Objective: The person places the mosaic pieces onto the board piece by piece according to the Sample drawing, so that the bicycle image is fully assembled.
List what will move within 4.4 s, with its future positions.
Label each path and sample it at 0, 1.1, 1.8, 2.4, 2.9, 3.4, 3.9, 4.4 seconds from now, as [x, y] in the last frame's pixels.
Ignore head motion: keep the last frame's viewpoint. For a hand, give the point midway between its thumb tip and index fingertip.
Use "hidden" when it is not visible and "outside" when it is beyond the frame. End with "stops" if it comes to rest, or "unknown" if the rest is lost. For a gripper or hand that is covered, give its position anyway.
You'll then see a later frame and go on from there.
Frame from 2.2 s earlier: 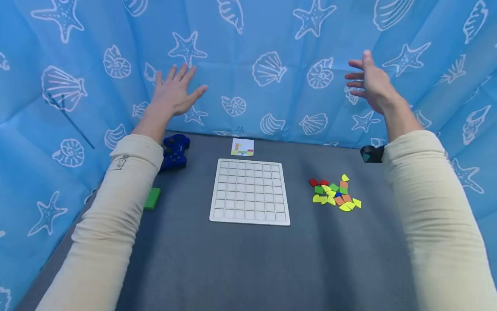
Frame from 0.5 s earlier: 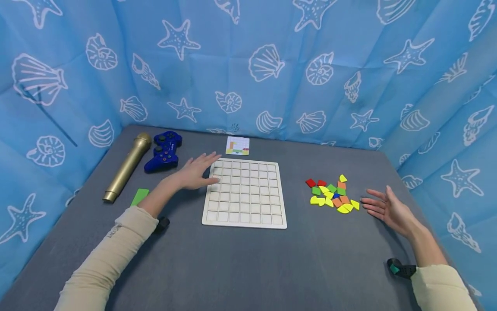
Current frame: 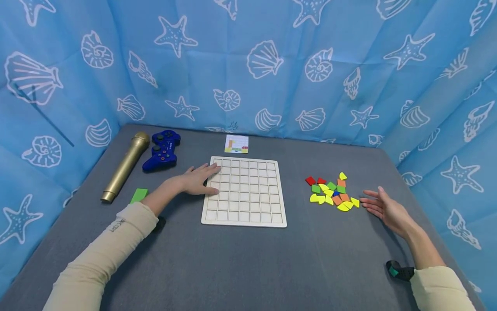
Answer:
yellow mosaic piece: [355, 202] [355, 199] [356, 198] [354, 191] [345, 179] [324, 176] [307, 174] [290, 171]
right hand: [376, 190] [360, 196] [360, 196] [358, 192] [349, 180] [331, 174] [311, 172] [291, 171]

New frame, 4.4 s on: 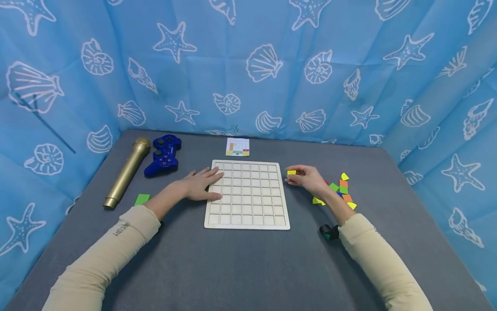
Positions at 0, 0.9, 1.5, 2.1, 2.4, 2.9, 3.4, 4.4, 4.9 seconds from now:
yellow mosaic piece: [291, 173] [255, 177] [242, 177] [237, 181] stops
right hand: [293, 173] [260, 176] [246, 177] [242, 179] [240, 178] [242, 174] [264, 165] [343, 174] [359, 180]

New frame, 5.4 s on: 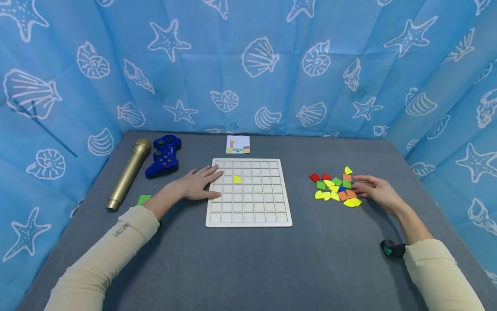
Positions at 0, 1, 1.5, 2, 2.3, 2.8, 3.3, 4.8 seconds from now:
orange square mosaic piece: [351, 194] [352, 192] [353, 191] [352, 187] [340, 180] [309, 175] [280, 172] [233, 178]
right hand: [358, 181] [355, 190] [355, 191] [353, 185] [343, 178] [315, 173] [286, 170] [235, 176]

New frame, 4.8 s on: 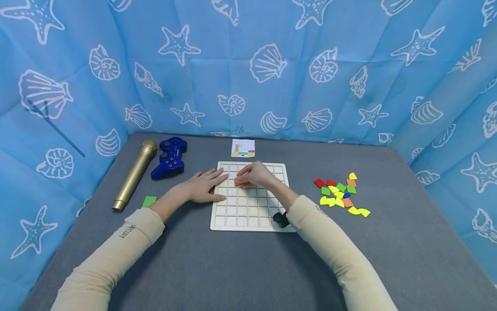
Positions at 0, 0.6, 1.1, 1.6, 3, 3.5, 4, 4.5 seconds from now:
right hand: [240, 179] [242, 178] [239, 176] [246, 177] [354, 180] [360, 185] [356, 191] [350, 198]

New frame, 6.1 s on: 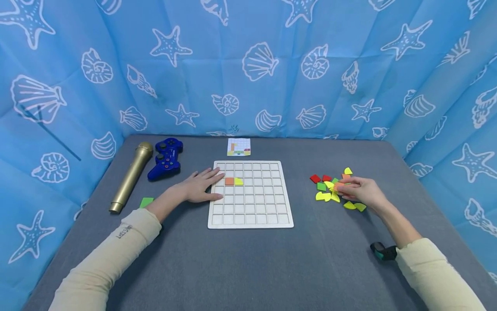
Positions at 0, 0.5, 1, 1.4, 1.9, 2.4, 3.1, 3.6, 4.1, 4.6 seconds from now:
orange square mosaic piece: [339, 187] [311, 183] [285, 187] [264, 190] [242, 188] [233, 189] [229, 190] stops
right hand: [342, 185] [316, 182] [289, 186] [269, 189] [246, 186] [236, 186] [234, 187] [237, 183] [257, 180] [290, 170]

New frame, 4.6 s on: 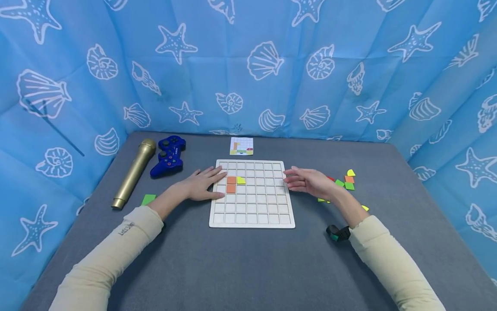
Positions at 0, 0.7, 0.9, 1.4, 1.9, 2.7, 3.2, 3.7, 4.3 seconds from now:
orange square mosaic piece: [349, 179] [349, 179] [349, 179] [349, 179] [347, 179] [339, 175] [342, 173] [332, 169] [298, 177]
right hand: [293, 171] [345, 161] [358, 162] [364, 168] [354, 171] [341, 173] [343, 172] [335, 166] [303, 175]

